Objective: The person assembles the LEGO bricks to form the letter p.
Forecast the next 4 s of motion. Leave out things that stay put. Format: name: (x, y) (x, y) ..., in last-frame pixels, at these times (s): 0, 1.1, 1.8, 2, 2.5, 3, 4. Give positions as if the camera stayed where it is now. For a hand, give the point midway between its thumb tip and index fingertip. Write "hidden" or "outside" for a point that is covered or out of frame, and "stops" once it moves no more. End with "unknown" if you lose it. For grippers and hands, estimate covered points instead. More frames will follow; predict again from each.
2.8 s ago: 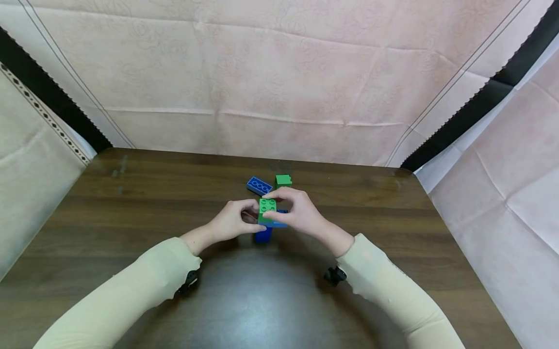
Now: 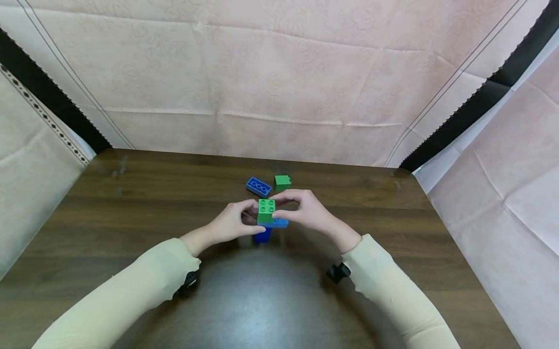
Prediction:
green square LEGO brick: (282, 182) (282, 182) (282, 182) (282, 182) (282, 182) (287, 182) (295, 185)
right hand: (269, 208) (288, 182) (288, 179) (287, 180) (282, 181) (287, 182) (292, 182)

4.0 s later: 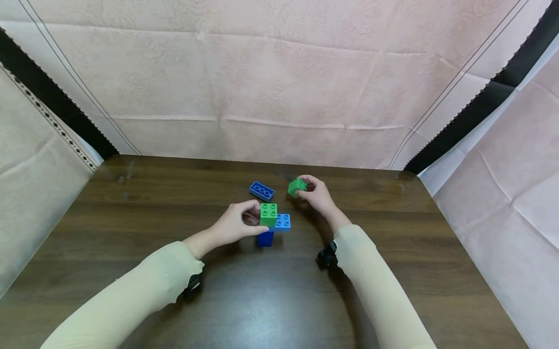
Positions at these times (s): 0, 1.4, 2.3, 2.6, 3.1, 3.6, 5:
green square LEGO brick: (297, 188) (296, 191) (292, 199) (294, 201) (293, 207) (293, 211) (292, 213)
right hand: (295, 185) (292, 189) (288, 200) (288, 201) (288, 206) stops

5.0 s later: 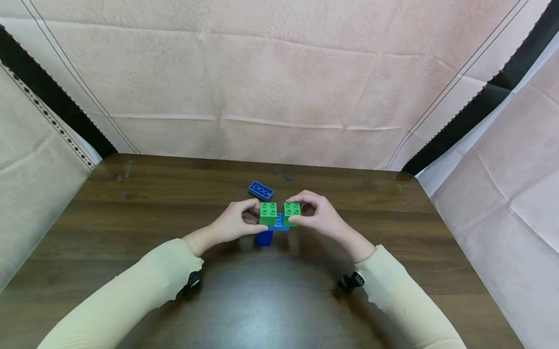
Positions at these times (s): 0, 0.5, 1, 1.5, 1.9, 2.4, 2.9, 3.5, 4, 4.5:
right hand: (286, 210) (284, 212) (285, 212) (296, 190) (285, 186) (271, 191) (267, 193) (265, 195) (267, 195) (273, 193)

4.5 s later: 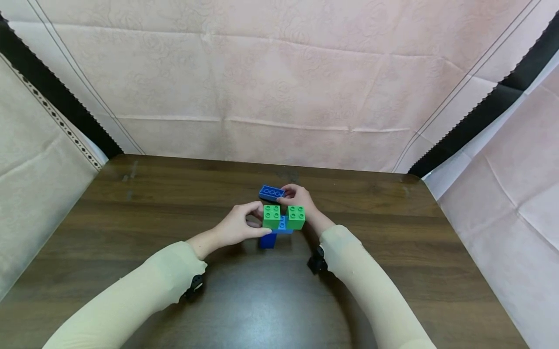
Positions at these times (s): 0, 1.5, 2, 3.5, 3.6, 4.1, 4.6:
light blue rectangular LEGO brick: (272, 194) (293, 194) (292, 195) (298, 186) (298, 186) (305, 182) (306, 182)
right hand: (277, 195) (290, 190) (287, 193) (295, 190) (296, 190) (303, 183) (305, 184)

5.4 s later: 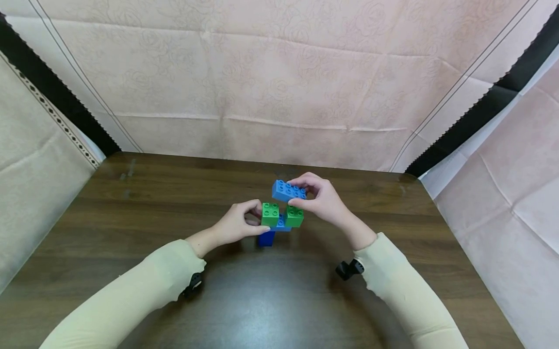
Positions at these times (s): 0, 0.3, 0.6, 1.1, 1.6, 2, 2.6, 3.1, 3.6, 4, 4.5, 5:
light blue rectangular LEGO brick: (289, 191) (283, 199) (282, 202) (280, 205) stops
right hand: (287, 192) (281, 200) (278, 203) (276, 206) (276, 208) (276, 209) (270, 207) (271, 208) (286, 208) stops

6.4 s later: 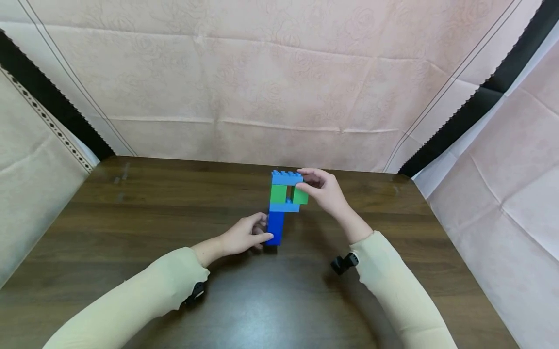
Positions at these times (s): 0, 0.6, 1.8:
light blue rectangular LEGO brick: (287, 178) (287, 178) (280, 190)
right hand: (295, 178) (294, 179) (288, 194)

